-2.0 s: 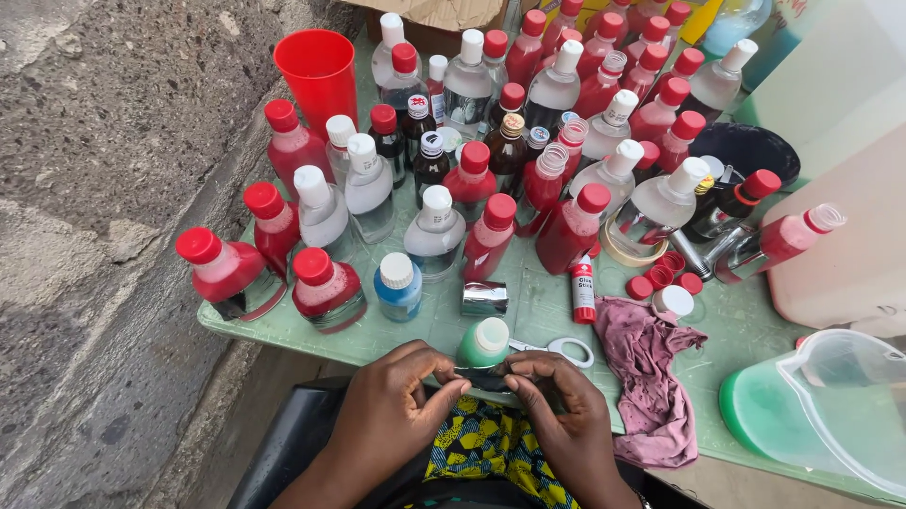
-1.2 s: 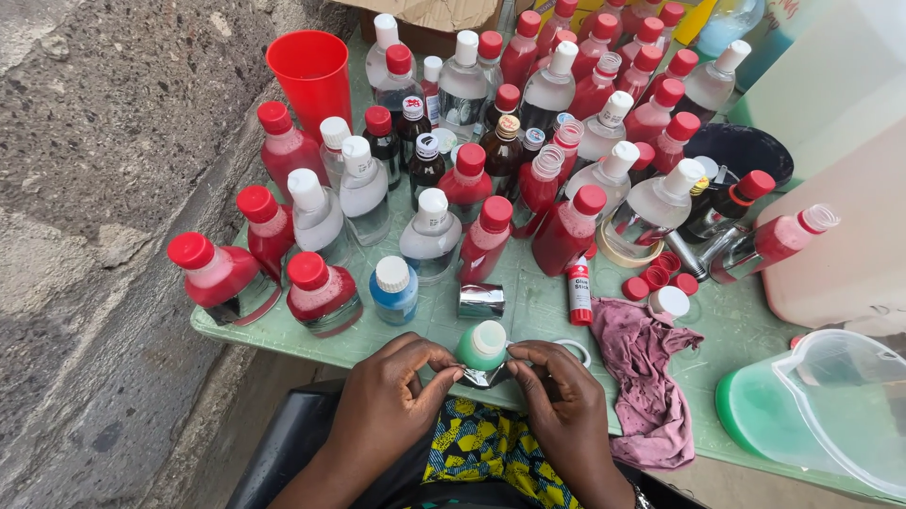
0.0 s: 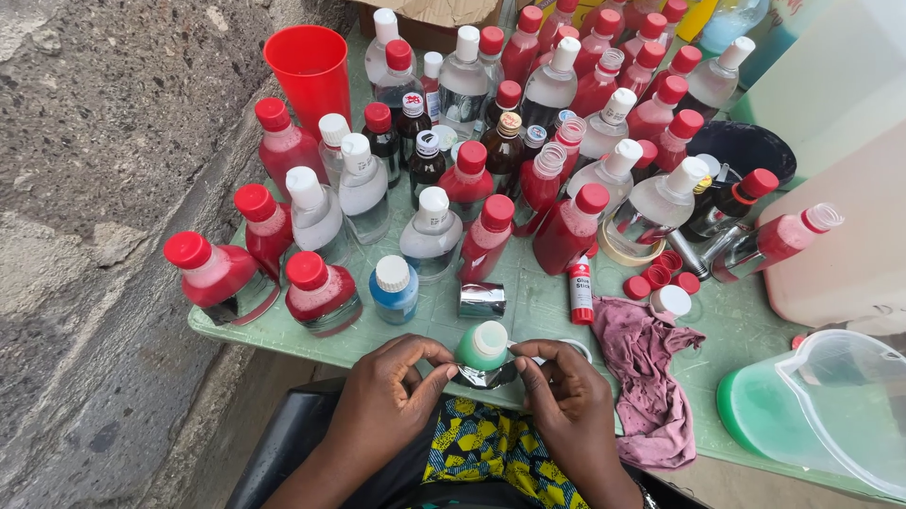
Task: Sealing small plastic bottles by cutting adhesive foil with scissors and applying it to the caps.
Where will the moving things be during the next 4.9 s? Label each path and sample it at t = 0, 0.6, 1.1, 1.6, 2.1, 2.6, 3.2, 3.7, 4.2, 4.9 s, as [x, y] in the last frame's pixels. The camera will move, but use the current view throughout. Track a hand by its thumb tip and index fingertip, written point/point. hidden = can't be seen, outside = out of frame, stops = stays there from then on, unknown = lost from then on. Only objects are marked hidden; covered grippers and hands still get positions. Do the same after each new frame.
left hand: [452, 370]/[451, 368] [454, 368]/[452, 367] [457, 362]/[454, 361] [454, 359]/[452, 354] [450, 356]/[451, 357] [450, 355]/[455, 346] [450, 360]/[456, 339] [450, 361]/[454, 348] [438, 377]/[448, 338] [483, 370]/[474, 317]
right hand: [519, 363]/[515, 353] [516, 362]/[514, 359] [513, 358]/[511, 355] [508, 353]/[514, 348] [507, 355]/[506, 349] [507, 351]/[503, 344] [527, 356]/[515, 350] [500, 387]/[517, 359] [502, 366]/[518, 342] [506, 363]/[531, 333]

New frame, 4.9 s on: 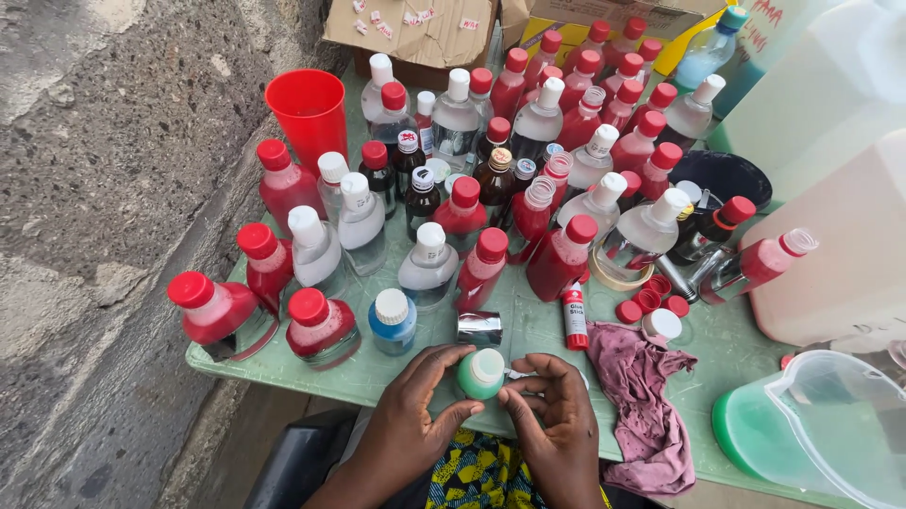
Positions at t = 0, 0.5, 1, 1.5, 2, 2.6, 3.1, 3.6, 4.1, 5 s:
small green-liquid bottle with white cap: [480, 376] [494, 379] [526, 377] [551, 397] [603, 396] [606, 385] [599, 394] [592, 398] stops
strip of silver adhesive foil: [487, 405] [500, 408] [531, 416] [560, 443] [620, 445] [629, 431] [616, 439] [607, 441] stops
left hand: [482, 402]/[472, 349] [500, 411]/[489, 352] [534, 417]/[519, 354] [565, 453]/[552, 381] [626, 455]/[610, 386] [641, 441]/[614, 371] [638, 457]/[600, 391] [623, 455]/[587, 393] [616, 455]/[581, 398] [603, 443]/[573, 396]
right hand: [504, 394]/[528, 363] [545, 393]/[550, 389] [519, 484]/[568, 391] [583, 489]/[587, 388] [675, 456]/[602, 366] [657, 474]/[649, 382] [669, 442]/[601, 369] [656, 437]/[588, 379] [655, 436]/[585, 383] [654, 434]/[574, 398]

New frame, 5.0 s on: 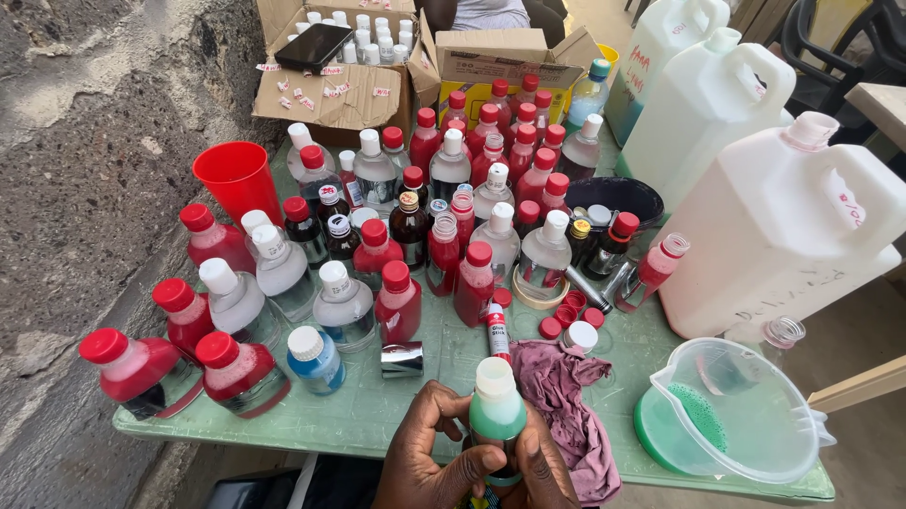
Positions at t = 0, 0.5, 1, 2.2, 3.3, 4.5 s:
small green-liquid bottle with white cap: [497, 413] [502, 412] [498, 412] [507, 422] [509, 428] [521, 425]
strip of silver adhesive foil: [500, 450] [501, 450] [496, 443] [513, 458] [513, 464] [521, 460]
left hand: [498, 449]/[479, 411] [474, 433]/[491, 400] [511, 453]/[489, 405] [510, 458]/[498, 414] [512, 467]/[494, 416] [504, 437]/[505, 412]
right hand: [534, 431]/[476, 411] [539, 429]/[493, 387] [534, 434]/[478, 396] [548, 406]/[499, 386] [552, 409]/[494, 396] [565, 407]/[500, 387]

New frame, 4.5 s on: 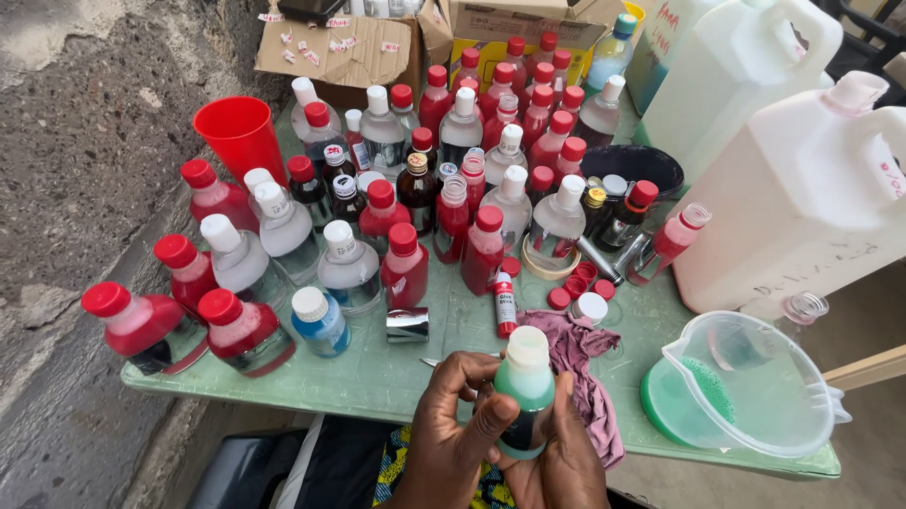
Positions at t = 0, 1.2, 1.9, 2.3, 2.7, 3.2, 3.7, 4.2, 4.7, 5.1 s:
small green-liquid bottle with white cap: [524, 390] [537, 385] [543, 372] [521, 387] [519, 404] [505, 395] [491, 389] [510, 391] [530, 392] [554, 395]
strip of silver adhesive foil: [522, 424] [537, 419] [541, 402] [537, 421] [531, 444] [519, 430] [504, 426] [522, 428] [529, 425] [551, 428]
left hand: [507, 400]/[508, 376] [515, 407]/[522, 367] [483, 361]/[517, 340] [511, 412]/[525, 354] [515, 430]/[530, 375] [492, 400]/[509, 358] [474, 392]/[495, 345] [492, 387]/[521, 366] [490, 381]/[529, 359] [541, 425]/[548, 375]
right hand: [569, 374]/[504, 354] [578, 376]/[524, 353] [593, 361]/[515, 350] [547, 421]/[520, 365] [557, 386]/[523, 379] [550, 400]/[502, 359] [532, 408]/[494, 357] [547, 384]/[507, 360] [557, 363]/[503, 371] [550, 375]/[517, 391]

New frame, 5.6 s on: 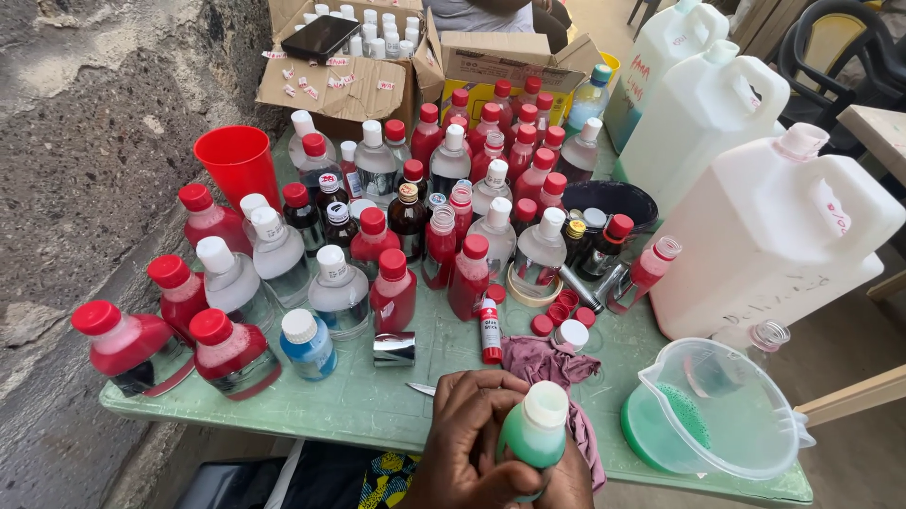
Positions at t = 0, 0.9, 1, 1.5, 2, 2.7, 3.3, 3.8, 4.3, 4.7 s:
small green-liquid bottle with white cap: [534, 437] [533, 430] [529, 435] [521, 449] [522, 458] [505, 466] [464, 421] [463, 423] [458, 419] [474, 417]
strip of silver adhesive foil: [521, 469] [528, 466] [525, 472] [523, 489] hidden hidden [471, 451] [469, 452] [465, 449] [485, 447]
left hand: [512, 463]/[531, 410] [537, 496]/[527, 416] [531, 497]/[527, 436] [505, 498]/[516, 468] [489, 478]/[514, 452] outside/[519, 389] [418, 419]/[488, 391] [408, 412]/[482, 397] [412, 417]/[473, 391] [459, 426]/[478, 391]
right hand: [499, 441]/[501, 462] [523, 414]/[496, 453] [546, 389]/[495, 432] [551, 381]/[481, 416] [543, 383]/[475, 409] [531, 393]/[451, 397] [518, 418]/[446, 374] [500, 439]/[459, 380] [513, 432]/[449, 388] [452, 467]/[454, 409]

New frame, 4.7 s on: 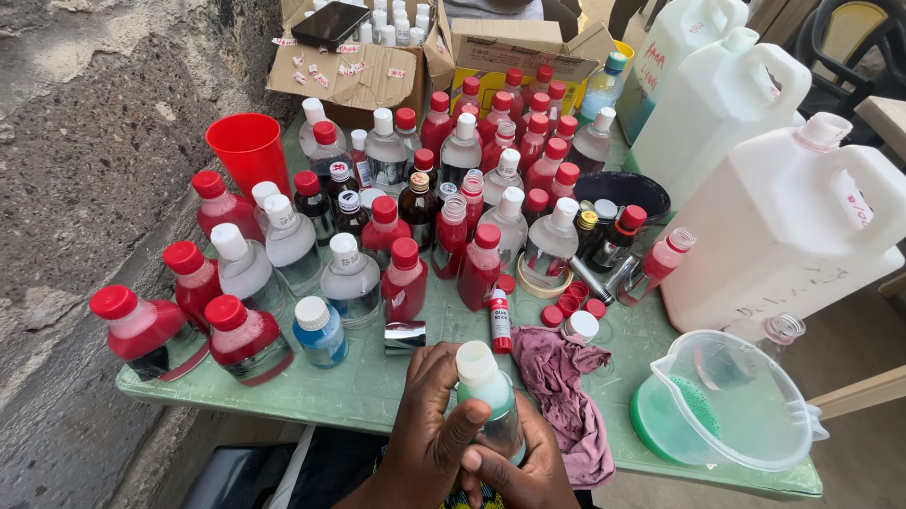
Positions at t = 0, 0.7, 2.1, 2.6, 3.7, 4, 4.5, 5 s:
small green-liquid bottle with white cap: [488, 400] [481, 399] [488, 422] [492, 423] [501, 423] [513, 415] [483, 424] [465, 375]
strip of silver adhesive foil: [500, 430] [488, 429] [489, 455] [492, 457] [496, 453] [509, 443] [462, 436] [448, 385]
left hand: [477, 407]/[492, 375] [461, 390]/[483, 384] [455, 400]/[511, 393] [461, 411]/[515, 381] [464, 380]/[498, 393] [481, 442]/[494, 390] [489, 476]/[480, 404] [438, 401]/[453, 367]
right hand: [466, 449]/[467, 393] [465, 464]/[462, 371] [524, 406]/[476, 394] [522, 390]/[457, 412] [502, 393]/[462, 390] [502, 396]/[470, 414] [555, 388]/[513, 375] [485, 375]/[484, 344]

